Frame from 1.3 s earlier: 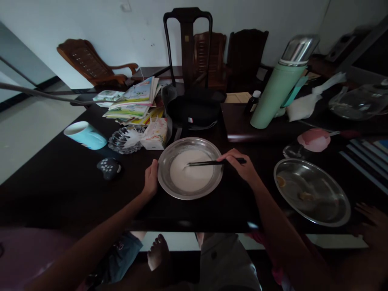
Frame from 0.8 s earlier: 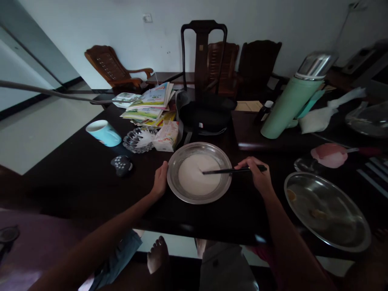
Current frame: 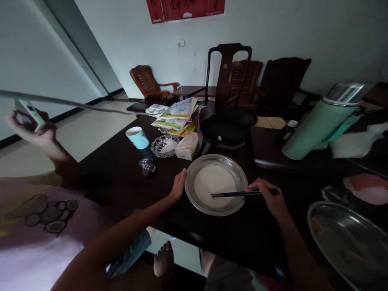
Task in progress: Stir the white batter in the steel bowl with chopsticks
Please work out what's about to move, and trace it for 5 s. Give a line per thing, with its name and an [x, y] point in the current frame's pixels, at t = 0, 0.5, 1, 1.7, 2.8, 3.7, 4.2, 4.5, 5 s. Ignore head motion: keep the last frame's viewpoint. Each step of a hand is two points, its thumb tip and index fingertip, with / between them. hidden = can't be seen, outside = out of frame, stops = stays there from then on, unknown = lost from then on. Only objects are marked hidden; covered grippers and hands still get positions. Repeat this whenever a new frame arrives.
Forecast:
pair of black chopsticks: [245, 193] [244, 185] [250, 190] [248, 192] [243, 186] [251, 189] [243, 188] [245, 190] [245, 186]
left hand: [188, 168]/[190, 180] [189, 168]/[189, 180] [188, 168]/[188, 180] [189, 168]/[189, 180] [189, 168]/[190, 166] [189, 168]/[187, 180] stops
right hand: [257, 183]/[248, 189] [254, 182]/[246, 185] [261, 178]/[252, 182] [261, 179]/[252, 184] [255, 182]/[247, 186] [264, 177]/[253, 183] [255, 183]/[247, 185] stops

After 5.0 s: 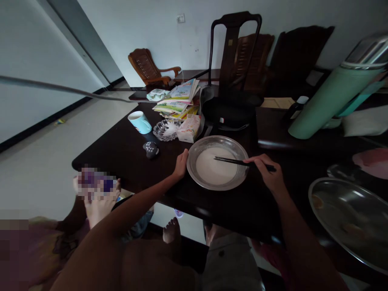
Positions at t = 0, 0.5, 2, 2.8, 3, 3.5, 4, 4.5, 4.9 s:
pair of black chopsticks: [245, 163] [247, 169] [240, 165] [239, 155] [247, 157] [238, 161] [244, 157] [252, 161] [248, 163]
right hand: [256, 159]/[247, 164] [258, 158]/[249, 163] [251, 162]/[243, 165] [247, 149]/[240, 155] [258, 139]/[249, 150] [253, 150]/[245, 158] [258, 149]/[249, 155] [267, 146]/[256, 154] [262, 147]/[252, 155]

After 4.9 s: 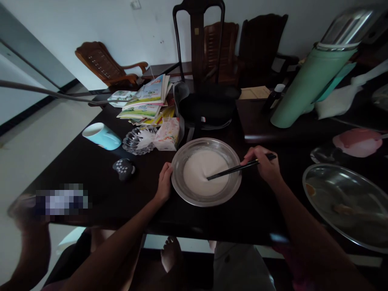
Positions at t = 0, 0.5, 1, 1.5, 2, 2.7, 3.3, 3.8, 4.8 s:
pair of black chopsticks: [241, 167] [232, 162] [245, 163] [231, 169] [237, 160] [233, 162] [231, 167] [242, 162] [231, 164]
right hand: [254, 148]/[243, 158] [242, 155]/[235, 162] [256, 147]/[245, 155] [243, 156]/[235, 164] [249, 150]/[239, 156] [247, 152]/[238, 158] [244, 155]/[235, 160] [253, 148]/[242, 155] [242, 158]/[235, 164]

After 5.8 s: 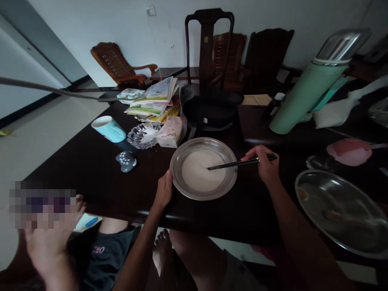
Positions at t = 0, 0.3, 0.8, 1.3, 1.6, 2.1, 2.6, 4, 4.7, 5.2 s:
pair of black chopsticks: [242, 162] [236, 162] [242, 160] [244, 163] [227, 167] [236, 166] [246, 169] [239, 177] [249, 173] [238, 174]
left hand: [171, 170]/[178, 180] [170, 169]/[178, 177] [172, 168]/[179, 175] [171, 169]/[175, 178] [172, 169]/[170, 181] stops
right hand: [256, 147]/[246, 155] [248, 149]/[239, 156] [260, 145]/[246, 157] [258, 145]/[246, 158] [236, 160]/[231, 166] [250, 160]/[239, 166] [266, 159]/[249, 167] [255, 162]/[242, 175] [267, 159]/[251, 172] [253, 159]/[242, 171]

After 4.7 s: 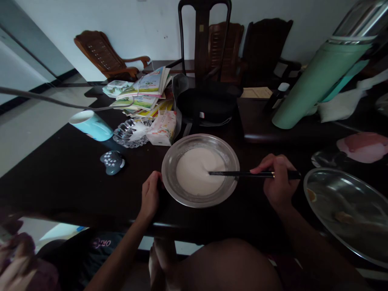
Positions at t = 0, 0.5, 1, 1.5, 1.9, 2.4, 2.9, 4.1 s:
pair of black chopsticks: [253, 174] [240, 176] [230, 170] [243, 166] [246, 167] [250, 173] [234, 176] [231, 172]
left hand: [156, 171]/[164, 184] [159, 172]/[162, 187] [165, 174]/[163, 185] stops
right hand: [274, 158]/[255, 173] [258, 158]/[245, 171] [243, 164]/[234, 171] [258, 156]/[245, 167] [260, 156]/[246, 167] [267, 156]/[251, 170] [250, 161]/[239, 172] [245, 163]/[236, 171]

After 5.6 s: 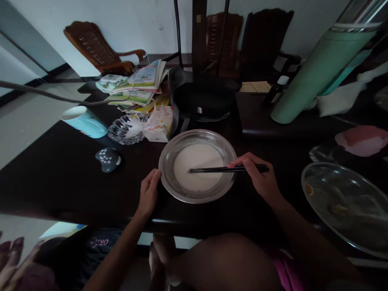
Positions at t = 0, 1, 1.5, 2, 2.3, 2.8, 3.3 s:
pair of black chopsticks: [229, 169] [238, 172] [238, 164] [241, 172] [251, 169] [233, 170] [250, 165]
right hand: [245, 158]/[234, 167] [253, 153]/[242, 166] [253, 154]/[240, 162] [256, 152]/[244, 164] [269, 149]/[254, 163] [250, 154]/[239, 163] [266, 149]/[253, 160]

